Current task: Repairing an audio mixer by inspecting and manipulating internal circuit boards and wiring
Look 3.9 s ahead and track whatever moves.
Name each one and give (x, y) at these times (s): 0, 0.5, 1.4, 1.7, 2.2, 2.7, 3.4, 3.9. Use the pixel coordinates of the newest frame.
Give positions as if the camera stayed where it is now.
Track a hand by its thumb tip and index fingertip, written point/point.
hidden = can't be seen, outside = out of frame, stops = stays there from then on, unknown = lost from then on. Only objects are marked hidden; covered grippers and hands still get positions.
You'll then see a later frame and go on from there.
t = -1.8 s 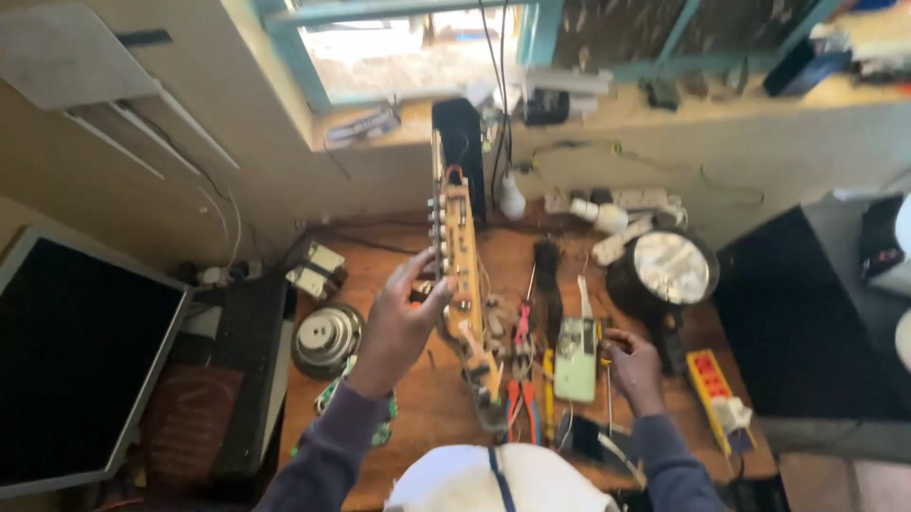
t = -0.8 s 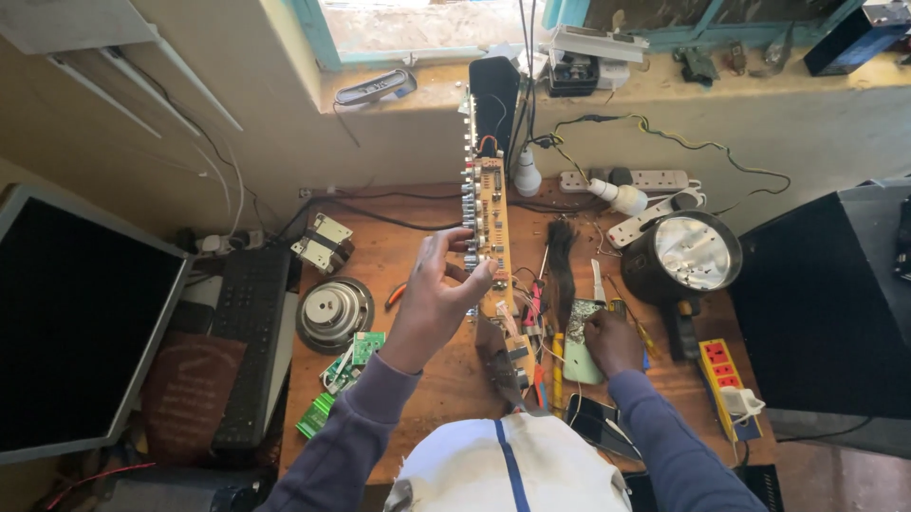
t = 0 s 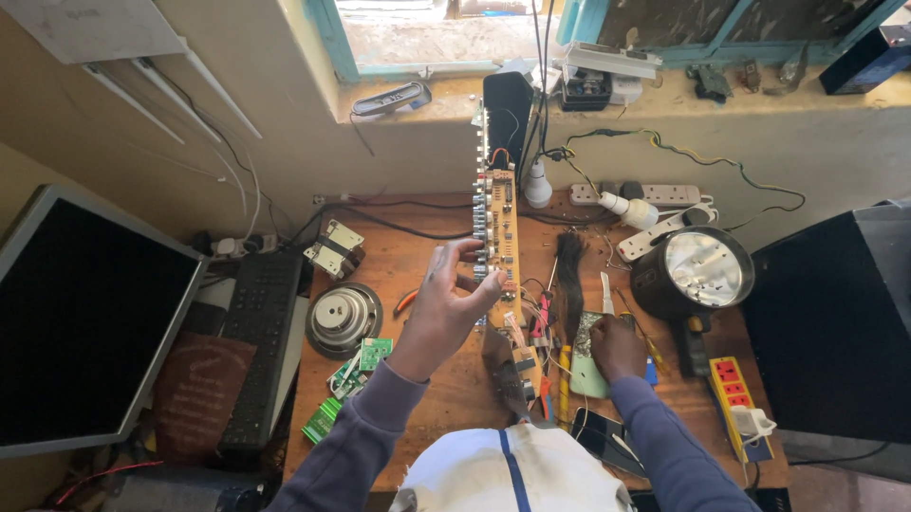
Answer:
audio mixer panel with circuit boards: (500, 256) (499, 255) (488, 250) stops
left hand: (502, 275)/(479, 242) (504, 275)/(479, 244) (459, 262)/(469, 250) (473, 260)/(475, 254) (453, 259)/(456, 257) (463, 270)/(460, 267) stops
right hand: (594, 332)/(595, 332) (597, 332)/(596, 329) (495, 254)/(487, 242) (477, 252)/(470, 241) (488, 242)/(490, 214) (463, 293)/(502, 273) stops

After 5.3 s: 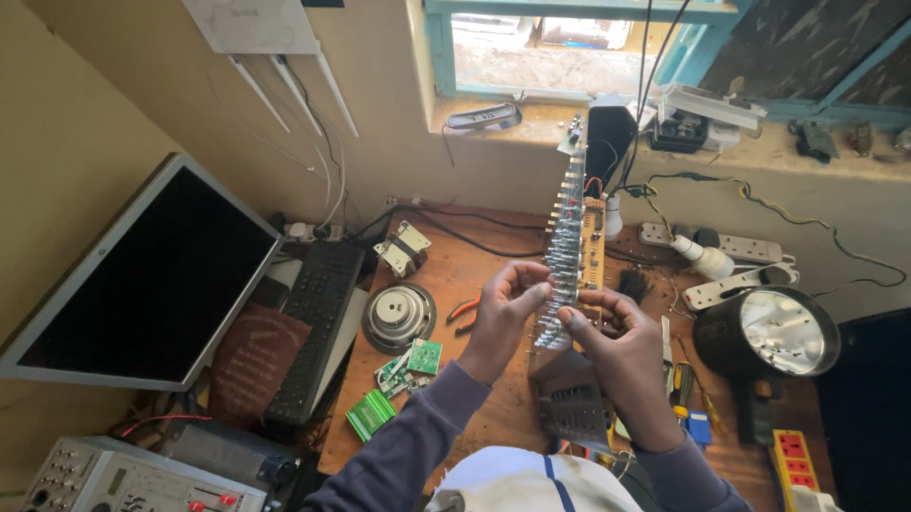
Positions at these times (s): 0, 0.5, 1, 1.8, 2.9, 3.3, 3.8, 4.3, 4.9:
left hand: (547, 287)/(548, 271) (552, 290)/(555, 278) (563, 286)/(563, 288) (567, 295)/(570, 281) (573, 284)/(562, 298) (568, 296)/(570, 289) (575, 290)/(572, 290) (574, 296)/(575, 294) (579, 296)/(578, 285)

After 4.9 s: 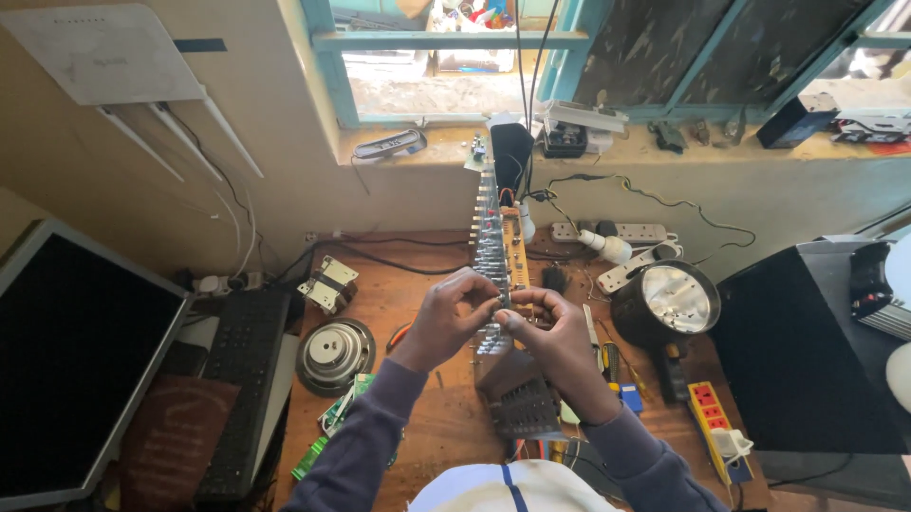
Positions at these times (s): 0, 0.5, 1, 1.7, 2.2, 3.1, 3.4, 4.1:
right hand: (497, 313)/(513, 297) (489, 317)/(504, 301) (498, 320)/(515, 302) (492, 319)/(500, 304) (485, 318)/(495, 299) (604, 298)/(600, 284) (600, 369)/(604, 357) (583, 372)/(588, 371)

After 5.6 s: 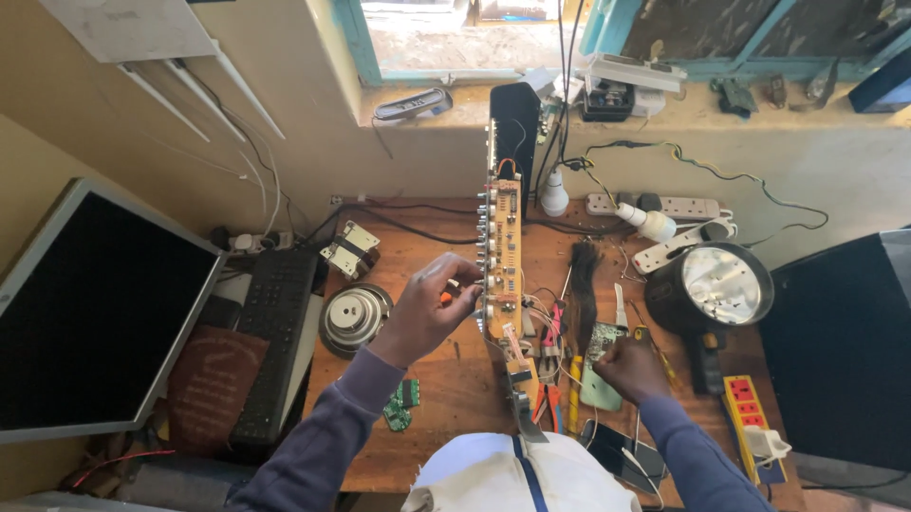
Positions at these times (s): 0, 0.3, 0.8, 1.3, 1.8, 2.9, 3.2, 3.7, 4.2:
left hand: (478, 289)/(479, 276) (472, 282)/(475, 269) (486, 286)/(490, 273) (478, 279)/(485, 266) (480, 277)/(488, 264) (521, 262)/(518, 251) (511, 255)/(511, 252) (498, 263)/(507, 258) (461, 247)/(467, 245)
right hand: (598, 368)/(607, 368) (618, 347)/(622, 347) (602, 365)/(605, 361) (601, 362)/(606, 356) (601, 366)/(602, 361) (534, 261)/(534, 243) (521, 267)/(520, 248) (494, 271)/(498, 253) (470, 286)/(513, 215)

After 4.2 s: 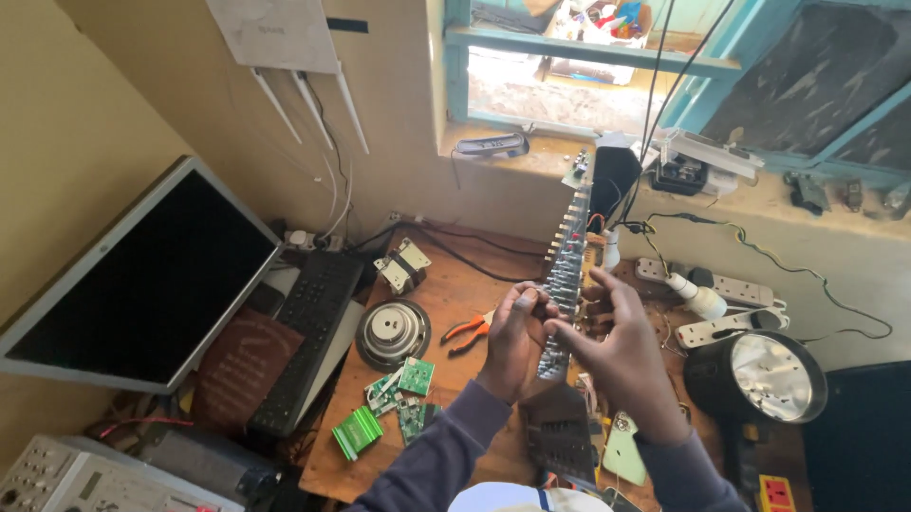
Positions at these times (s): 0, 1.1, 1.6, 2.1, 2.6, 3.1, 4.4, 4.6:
left hand: (533, 289)/(538, 288) (557, 287)/(562, 285) (571, 293)/(575, 287) (578, 292)/(577, 286) (576, 288)/(573, 282) (577, 291)/(573, 290) (562, 290)/(565, 268) (566, 282)/(561, 276)
right hand: (543, 329)/(592, 269) (564, 321)/(592, 278) (568, 323)/(599, 279) (573, 325)/(601, 280) (569, 324)/(597, 281) stops

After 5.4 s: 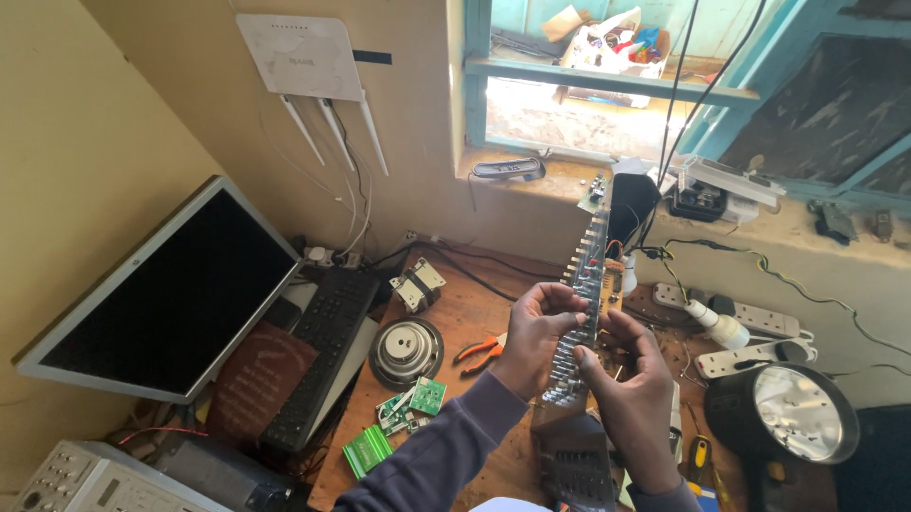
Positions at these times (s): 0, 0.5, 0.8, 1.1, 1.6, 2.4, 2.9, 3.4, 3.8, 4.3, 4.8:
audio mixer panel with circuit boards: (585, 323) (587, 323) (586, 322) (588, 323) (587, 321) (587, 325) (587, 325) (588, 325) (590, 327) (595, 327) (611, 334)
left hand: (584, 318)/(569, 296) (588, 320)/(588, 312) (591, 314)/(580, 308) (576, 320)/(569, 301) (580, 315)/(584, 309) (579, 318)/(588, 310) (580, 308)/(575, 318) (588, 307)/(575, 321) (588, 305)/(571, 322) (594, 310)/(581, 325) (616, 317)/(599, 332)
right hand: (579, 352)/(610, 311) (583, 351)/(612, 313) (580, 352)/(609, 313) (581, 349)/(612, 311) (582, 351)/(611, 310) (579, 351)/(613, 310) (578, 351)/(610, 311) (580, 353)/(611, 312) (584, 353)/(614, 312) (588, 357)/(618, 314) (613, 363)/(645, 320)

